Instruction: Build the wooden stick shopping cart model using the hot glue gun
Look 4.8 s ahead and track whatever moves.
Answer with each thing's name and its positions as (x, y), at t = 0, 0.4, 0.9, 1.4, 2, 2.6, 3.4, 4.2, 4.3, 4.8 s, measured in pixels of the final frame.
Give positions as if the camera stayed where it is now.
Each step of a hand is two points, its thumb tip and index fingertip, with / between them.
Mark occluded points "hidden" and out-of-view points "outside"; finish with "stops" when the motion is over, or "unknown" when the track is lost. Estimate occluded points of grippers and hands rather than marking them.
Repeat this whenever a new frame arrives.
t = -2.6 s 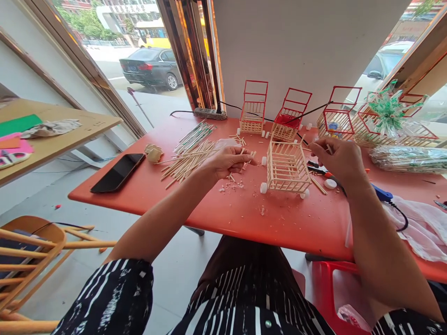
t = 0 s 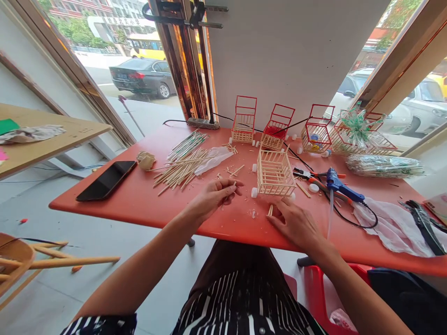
thin wooden stick: (238, 170) (238, 170) (241, 171) (248, 145) (276, 142) (269, 144) (275, 146) stops
left hand: (242, 187)/(244, 185) (222, 167)/(228, 165) (234, 172)/(235, 174) (242, 148)/(241, 150) (274, 145)/(272, 148) (264, 147)/(266, 146) stops
right hand: (270, 215)/(272, 213) (270, 214)/(270, 208) (270, 216)/(270, 210) (277, 216)/(273, 209) (278, 145)/(275, 148) (279, 145)/(278, 148) (286, 145)/(284, 149) (283, 150)/(286, 152) (283, 149)/(286, 152) (284, 149)/(285, 149)

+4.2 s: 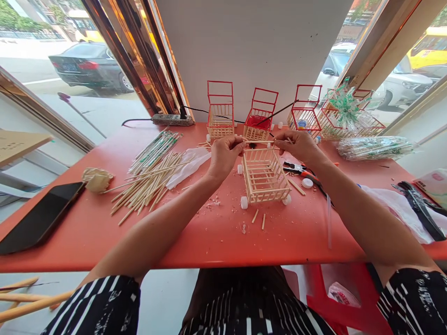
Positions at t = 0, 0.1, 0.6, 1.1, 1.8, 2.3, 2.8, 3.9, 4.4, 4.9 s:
thin wooden stick: (258, 141) (259, 142) (259, 141) (258, 142) (263, 135) (254, 150) (226, 182) (233, 189) (235, 188) (232, 206)
thin wooden stick: hidden hidden hidden hidden (206, 190) (206, 190) (206, 190) (228, 192) (228, 193) (225, 213)
left hand: (247, 143)/(247, 144) (247, 143)/(247, 144) (246, 142)/(247, 143) (246, 144)/(247, 144) (199, 180)/(199, 183) (197, 179)/(199, 180) (197, 177)/(201, 178) (245, 184)/(242, 185) (248, 181)/(243, 182) (244, 193)/(246, 197)
right hand: (270, 143)/(274, 145) (270, 143)/(273, 145) (271, 142)/(272, 141) (273, 143)/(269, 143) (276, 138)/(276, 138) (267, 151)/(265, 155) (245, 168)/(245, 173) (249, 175)/(233, 164) (251, 174)/(233, 162) (252, 185)/(239, 187)

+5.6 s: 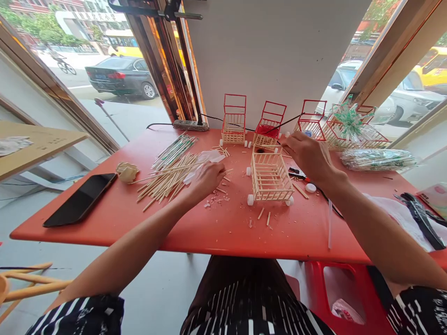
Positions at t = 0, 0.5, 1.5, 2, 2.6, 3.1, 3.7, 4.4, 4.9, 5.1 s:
thin wooden stick: (256, 164) (263, 143) (265, 147) (266, 147) stops
left hand: (223, 174)/(222, 178) (250, 148)/(253, 145) (255, 147)/(257, 149) stops

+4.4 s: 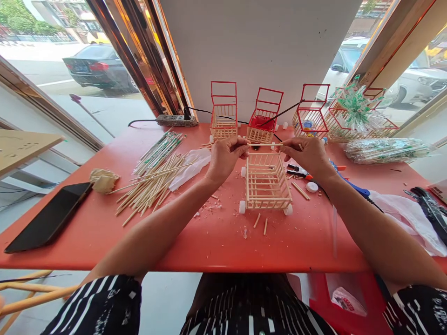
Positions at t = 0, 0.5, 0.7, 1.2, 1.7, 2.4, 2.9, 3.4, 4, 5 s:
left hand: (248, 147)/(250, 145) (249, 146)/(251, 147) (248, 148)/(250, 149) (250, 146)/(251, 150) (251, 147)/(251, 150) (252, 147)/(251, 150) (251, 148)/(251, 150) (250, 148)/(252, 147) (250, 147)/(253, 149) (245, 136)/(252, 135)
right hand: (278, 148)/(277, 149) (278, 147)/(278, 151) (277, 147)/(277, 150) (278, 147)/(278, 151) (278, 145)/(279, 154) (278, 148)/(277, 154) (278, 148)/(277, 153) (278, 149)/(278, 154) (280, 148)/(279, 155) (288, 140)/(286, 147)

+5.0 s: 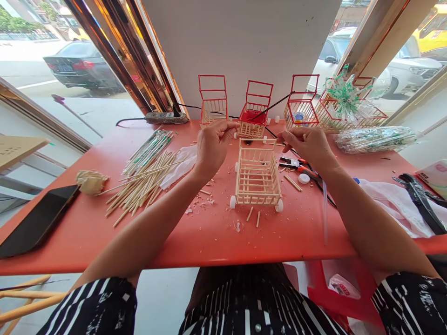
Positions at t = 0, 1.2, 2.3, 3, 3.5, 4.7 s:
left hand: (233, 129)/(241, 128) (265, 139)/(267, 145) (237, 112)/(242, 118) (234, 138)/(228, 145) (216, 169)/(214, 169) (222, 187)/(219, 184)
right hand: (278, 131)/(276, 139) (267, 144)/(270, 149) (277, 136)/(276, 144) (308, 124)/(281, 146) unknown

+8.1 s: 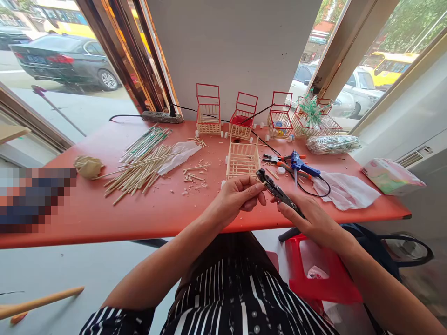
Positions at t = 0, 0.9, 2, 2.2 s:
black cutting pliers: (279, 194) (276, 197) (280, 211) (278, 213)
left hand: (273, 183)/(260, 194) (273, 184)/(260, 195) (276, 203)/(267, 209) (273, 204)/(265, 212)
right hand: (276, 203)/(273, 209) (274, 205)/(283, 213) (280, 220)/(291, 222) (278, 221)/(287, 220)

